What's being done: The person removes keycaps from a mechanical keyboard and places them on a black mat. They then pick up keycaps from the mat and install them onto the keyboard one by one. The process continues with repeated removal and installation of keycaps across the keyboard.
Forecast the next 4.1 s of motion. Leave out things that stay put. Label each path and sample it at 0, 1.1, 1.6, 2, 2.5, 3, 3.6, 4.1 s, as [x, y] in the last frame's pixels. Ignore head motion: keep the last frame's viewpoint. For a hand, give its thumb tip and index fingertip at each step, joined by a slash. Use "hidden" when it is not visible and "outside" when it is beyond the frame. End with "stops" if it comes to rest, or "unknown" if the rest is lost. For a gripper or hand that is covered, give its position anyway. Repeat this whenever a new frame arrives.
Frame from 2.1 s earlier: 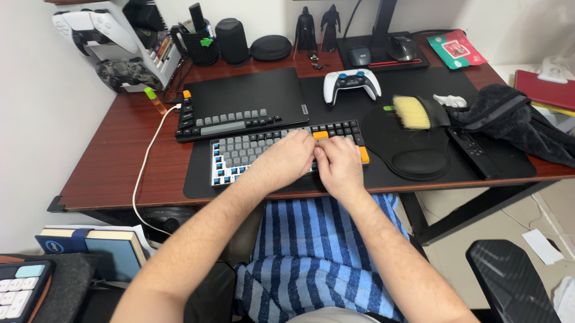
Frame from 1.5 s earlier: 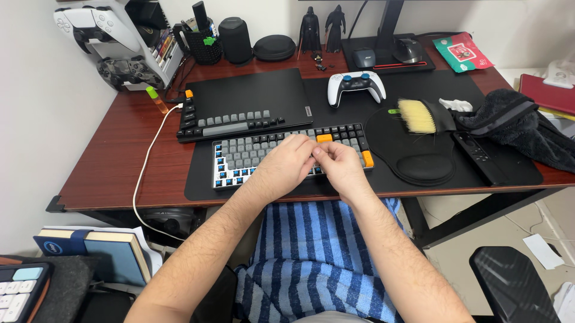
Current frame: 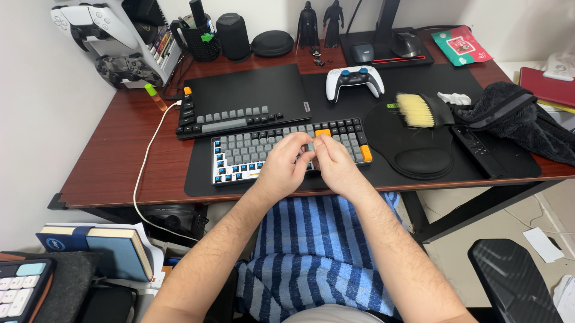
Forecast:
gray keycap: [308, 146] hidden hidden [276, 104] stops
blue keyboard switch: hidden [324, 131] [330, 135] [319, 143] hidden hidden hidden hidden
left hand: [311, 153]/[310, 143] [277, 107]/[279, 100] [288, 90]/[288, 80] [318, 149]/[319, 141] [314, 151]/[314, 147] [309, 155]/[309, 154] stops
right hand: [317, 142]/[314, 154] [331, 127]/[322, 136] [336, 130]/[327, 136] [328, 139]/[319, 147] [322, 144]/[315, 155] [345, 144]/[345, 144] stops

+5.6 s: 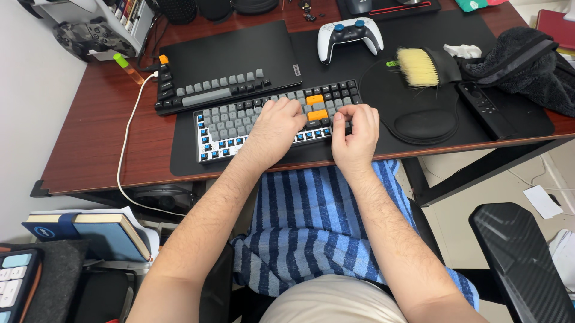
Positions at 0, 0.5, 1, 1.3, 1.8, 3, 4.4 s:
left hand: [296, 127]/[301, 125] [297, 128]/[300, 125] [302, 130]/[302, 126] [301, 130]/[300, 126] [298, 130]/[295, 128] [293, 131]/[295, 132] [302, 138]/[303, 133]
right hand: [338, 114]/[340, 115] [339, 114]/[340, 115] [338, 114]/[340, 115] [339, 114]/[341, 115] [338, 115]/[340, 116] [333, 120]/[337, 119] [321, 131]/[314, 128]

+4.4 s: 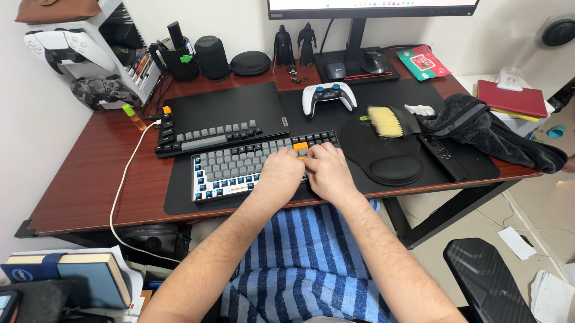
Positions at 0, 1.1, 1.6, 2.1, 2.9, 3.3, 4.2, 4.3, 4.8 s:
wide black keycap: hidden hidden hidden [293, 120] [297, 140] [262, 106] [263, 114] [263, 115] [264, 120]
left hand: [291, 175]/[292, 170] [293, 172]/[294, 164] [297, 167]/[298, 160] [290, 124]/[289, 125] [297, 145]/[295, 136] [260, 114]/[258, 105] [270, 112]/[264, 103] [281, 121]/[277, 114] [308, 166]/[309, 164]
right hand: [309, 169]/[302, 166] [310, 169]/[304, 160] [308, 167]/[303, 153] [296, 120]/[293, 120] [301, 140]/[299, 131] [318, 118]/[320, 110] [338, 139]/[341, 137] [331, 146]/[333, 145] [323, 159]/[323, 155]

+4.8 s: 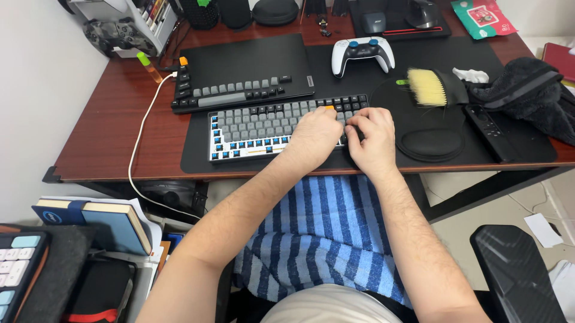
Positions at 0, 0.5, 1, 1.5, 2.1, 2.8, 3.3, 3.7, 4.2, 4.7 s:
left hand: [330, 135]/[331, 133] [335, 137]/[336, 130] [334, 129]/[335, 123] [294, 71]/[295, 64] [294, 80]/[297, 72] [235, 97]/[234, 85] [230, 144]/[226, 141] [225, 147]/[228, 139] [223, 149]/[226, 142] [228, 149]/[226, 138]
right hand: [348, 128]/[350, 124] [350, 127]/[351, 124] [349, 127]/[351, 121] [347, 125]/[352, 116] [347, 125]/[352, 114] [342, 126]/[347, 118] [244, 153]/[242, 141] [235, 153]/[233, 140] stops

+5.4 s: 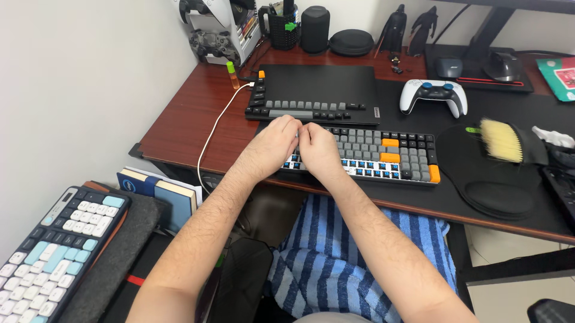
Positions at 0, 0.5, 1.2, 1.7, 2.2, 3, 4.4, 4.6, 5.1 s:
gray keycap: [297, 135] [287, 116] [275, 93] stops
left hand: [297, 140]/[298, 130] [274, 90]/[272, 85] [273, 85]/[274, 77] [304, 149]/[304, 140] [298, 149]/[300, 146] [295, 153]/[296, 145] [282, 91]/[281, 84] stops
right hand: [301, 128]/[300, 133] [310, 136]/[316, 129] [320, 142]/[322, 137] [319, 151]/[319, 143] [317, 155]/[318, 145] [315, 158]/[316, 146] [320, 157]/[326, 147] stops

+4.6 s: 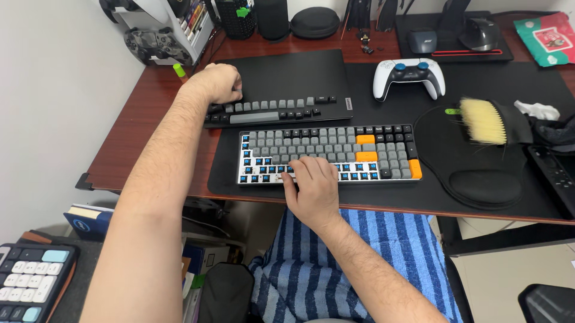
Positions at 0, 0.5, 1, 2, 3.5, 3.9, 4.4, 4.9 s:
gray keycap: hidden [236, 91] [236, 104] stops
left hand: [237, 99]/[236, 91] [236, 97]/[236, 88] [273, 169]/[269, 159] [272, 171]/[271, 161] [249, 98]/[246, 89] [250, 88]/[247, 78] [285, 171]/[281, 160] [277, 170]/[281, 163]
right hand: [285, 175]/[290, 165] [287, 173]/[292, 164] [292, 174]/[291, 164] [289, 179]/[289, 166] [298, 172]/[303, 164] [299, 172]/[303, 168] [295, 174]/[296, 166] [292, 175]/[295, 161]

